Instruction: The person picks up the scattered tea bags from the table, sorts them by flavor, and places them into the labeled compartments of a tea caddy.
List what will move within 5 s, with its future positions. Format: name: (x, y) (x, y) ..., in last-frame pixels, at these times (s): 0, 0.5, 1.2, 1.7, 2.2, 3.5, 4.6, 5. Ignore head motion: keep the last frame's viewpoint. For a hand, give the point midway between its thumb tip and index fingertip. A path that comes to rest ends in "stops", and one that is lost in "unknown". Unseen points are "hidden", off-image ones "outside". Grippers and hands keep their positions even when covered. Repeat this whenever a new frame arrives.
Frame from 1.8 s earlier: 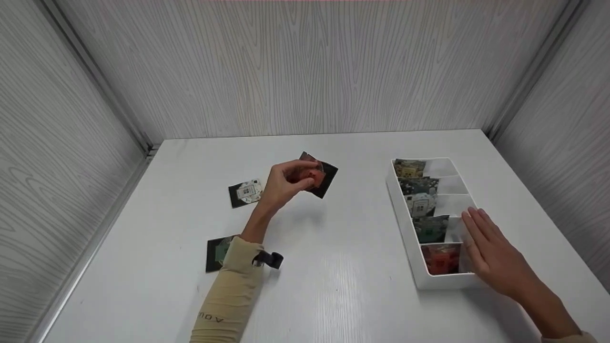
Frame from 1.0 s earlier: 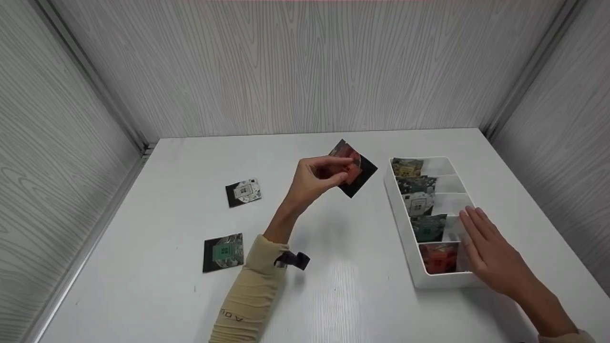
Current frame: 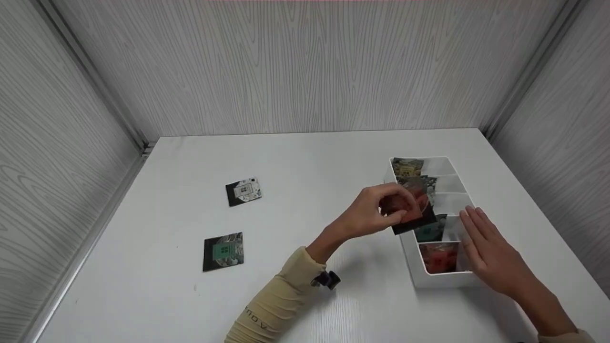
red tea bag: (409, 207) (434, 224) (441, 242) (441, 258) stops
left hand: (405, 204) (431, 219) (438, 236) (436, 237) (410, 224) (282, 224) (232, 237) (228, 241)

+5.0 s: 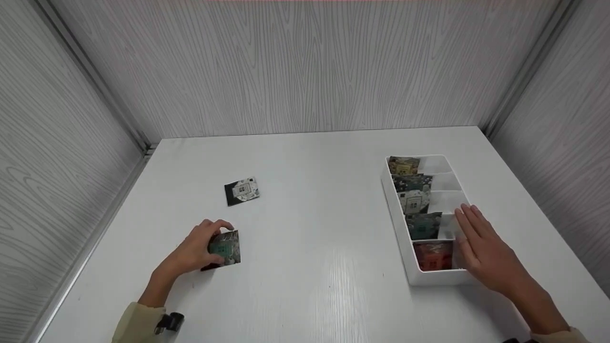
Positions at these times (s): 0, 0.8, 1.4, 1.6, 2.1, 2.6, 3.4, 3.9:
green tea bag: (221, 250) (229, 242) (240, 233) (245, 225) (261, 207) (275, 197) (314, 194) (345, 195)
left hand: (225, 240) (229, 230) (233, 220) (237, 217) (255, 198) (270, 189) (304, 185) (337, 188)

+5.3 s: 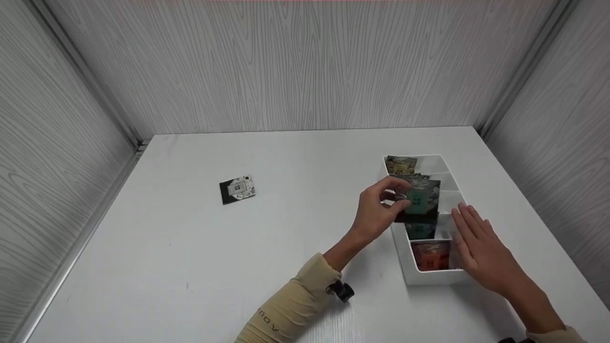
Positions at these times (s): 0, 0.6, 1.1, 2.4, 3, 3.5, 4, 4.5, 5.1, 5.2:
green tea bag: (417, 201) (427, 209) (426, 219) (419, 226) stops
left hand: (406, 189) (417, 198) (414, 207) (377, 192) (319, 178) (290, 173) (266, 163) (252, 158) (237, 169) (237, 171)

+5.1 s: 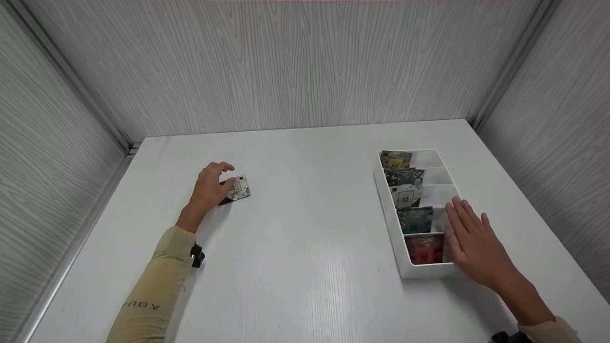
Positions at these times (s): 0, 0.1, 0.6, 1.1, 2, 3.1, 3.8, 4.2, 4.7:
white tea bag: (233, 189) (233, 189) (233, 189) (233, 190) (245, 183) (287, 177) (329, 177) (351, 176) (380, 179)
left hand: (231, 170) (231, 171) (232, 179) (231, 182) (238, 172) (278, 167) (319, 166) (342, 165) (370, 166)

